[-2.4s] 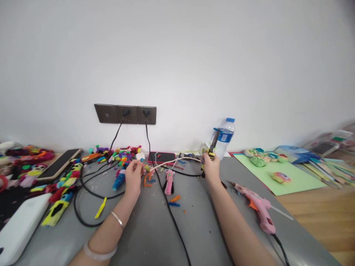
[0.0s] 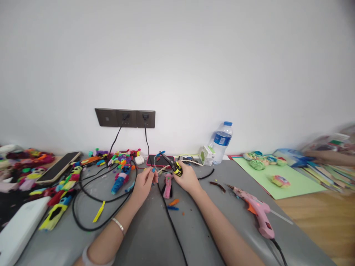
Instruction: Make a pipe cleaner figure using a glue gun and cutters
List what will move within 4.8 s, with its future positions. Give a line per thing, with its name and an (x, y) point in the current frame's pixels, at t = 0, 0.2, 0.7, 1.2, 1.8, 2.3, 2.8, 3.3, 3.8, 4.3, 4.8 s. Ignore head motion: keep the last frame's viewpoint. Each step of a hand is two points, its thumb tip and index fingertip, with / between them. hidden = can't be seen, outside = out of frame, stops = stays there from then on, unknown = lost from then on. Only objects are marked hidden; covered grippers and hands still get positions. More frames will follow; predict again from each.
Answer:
yellow and black cutting pliers: (175, 167) (175, 167) (175, 167) (175, 167) (176, 167) (175, 167) (176, 167) (174, 169) (172, 171) stops
short blue pipe cleaner piece: (161, 154) (161, 154) (160, 154) (161, 153) (161, 153) (161, 153) (161, 153) (159, 156) (156, 160) (154, 162) (153, 163)
left hand: (156, 170)/(157, 178) (156, 170)/(157, 178) (157, 171)/(158, 179) (155, 171)/(157, 179) (147, 165)/(149, 174) (148, 166)/(151, 175) (147, 165)/(151, 175) (150, 166)/(150, 168) (151, 167)/(151, 166) (149, 165)/(151, 169) (150, 166)/(151, 170)

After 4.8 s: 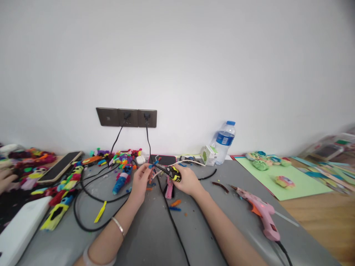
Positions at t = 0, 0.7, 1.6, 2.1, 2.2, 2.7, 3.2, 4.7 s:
left hand: (152, 166)/(153, 170) (152, 166)/(152, 169) (149, 164)/(147, 173) (150, 166)/(147, 171) (150, 167)/(147, 171) (149, 166)/(147, 170) (150, 167)/(146, 173) (152, 166)/(148, 173)

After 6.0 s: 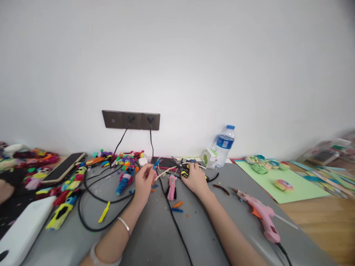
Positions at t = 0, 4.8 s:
yellow and black cutting pliers: (185, 169) (198, 177)
short blue pipe cleaner piece: (157, 163) (166, 173)
left hand: (155, 168)/(155, 169) (161, 176)/(162, 177)

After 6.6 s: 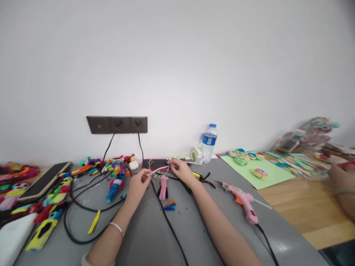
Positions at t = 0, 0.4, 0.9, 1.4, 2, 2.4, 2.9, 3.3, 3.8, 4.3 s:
long cream pipe cleaner: (168, 166) (166, 167) (165, 166) (151, 129) (178, 152) (176, 156) (161, 153) (157, 149) (156, 152) (159, 148)
left hand: (150, 175)/(151, 174) (152, 177)/(155, 176) (140, 169)/(139, 168) (129, 164)/(127, 166) (146, 170)/(145, 172) (147, 171)/(146, 173) (156, 178)/(155, 177) (151, 174)/(148, 176) (156, 178)/(154, 176) (146, 171)/(143, 167)
right hand: (173, 166)/(167, 165) (170, 171)/(163, 167) (175, 169)/(167, 163) (170, 165)/(167, 156) (171, 164)/(164, 164) (191, 150)/(185, 150) (169, 163)/(168, 157) (167, 166)/(166, 164) (167, 167)/(167, 166) (172, 162)/(172, 162)

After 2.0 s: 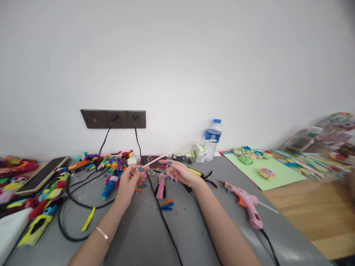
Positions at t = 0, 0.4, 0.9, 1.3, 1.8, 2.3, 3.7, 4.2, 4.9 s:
long cream pipe cleaner: (176, 149) (174, 154) (158, 150) (154, 146) (153, 149) (157, 144) (155, 144) (162, 152) (162, 150)
left hand: (142, 168)/(142, 169) (144, 168)/(143, 171) (153, 177)/(152, 176) (148, 172)/(144, 174) (153, 176)/(152, 174) (142, 169)/(140, 164) (154, 177)/(156, 175) (140, 169)/(138, 163) (137, 168)/(144, 167)
right hand: (169, 162)/(162, 162) (191, 148)/(185, 147) (167, 161)/(167, 154) (164, 164)/(164, 162) (164, 165)/(165, 164) (171, 160)/(170, 159) (166, 163)/(166, 162) (178, 158)/(181, 165) (181, 157)/(183, 163)

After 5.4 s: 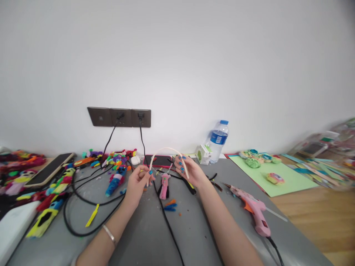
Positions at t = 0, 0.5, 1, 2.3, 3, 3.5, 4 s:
long cream pipe cleaner: (168, 148) (159, 152) (158, 154) (165, 152) (170, 149) (168, 150) (174, 149)
left hand: (152, 172)/(149, 172) (160, 178)/(157, 178) (162, 180)/(159, 181) (169, 188)/(163, 184) (168, 189)/(168, 187) (169, 189)/(165, 186) (168, 189)/(163, 189)
right hand: (181, 158)/(181, 161) (166, 169)/(165, 168) (163, 172)/(162, 171) (165, 171)/(165, 170) (168, 168)/(169, 166) (169, 168)/(169, 167) (171, 170)/(172, 168)

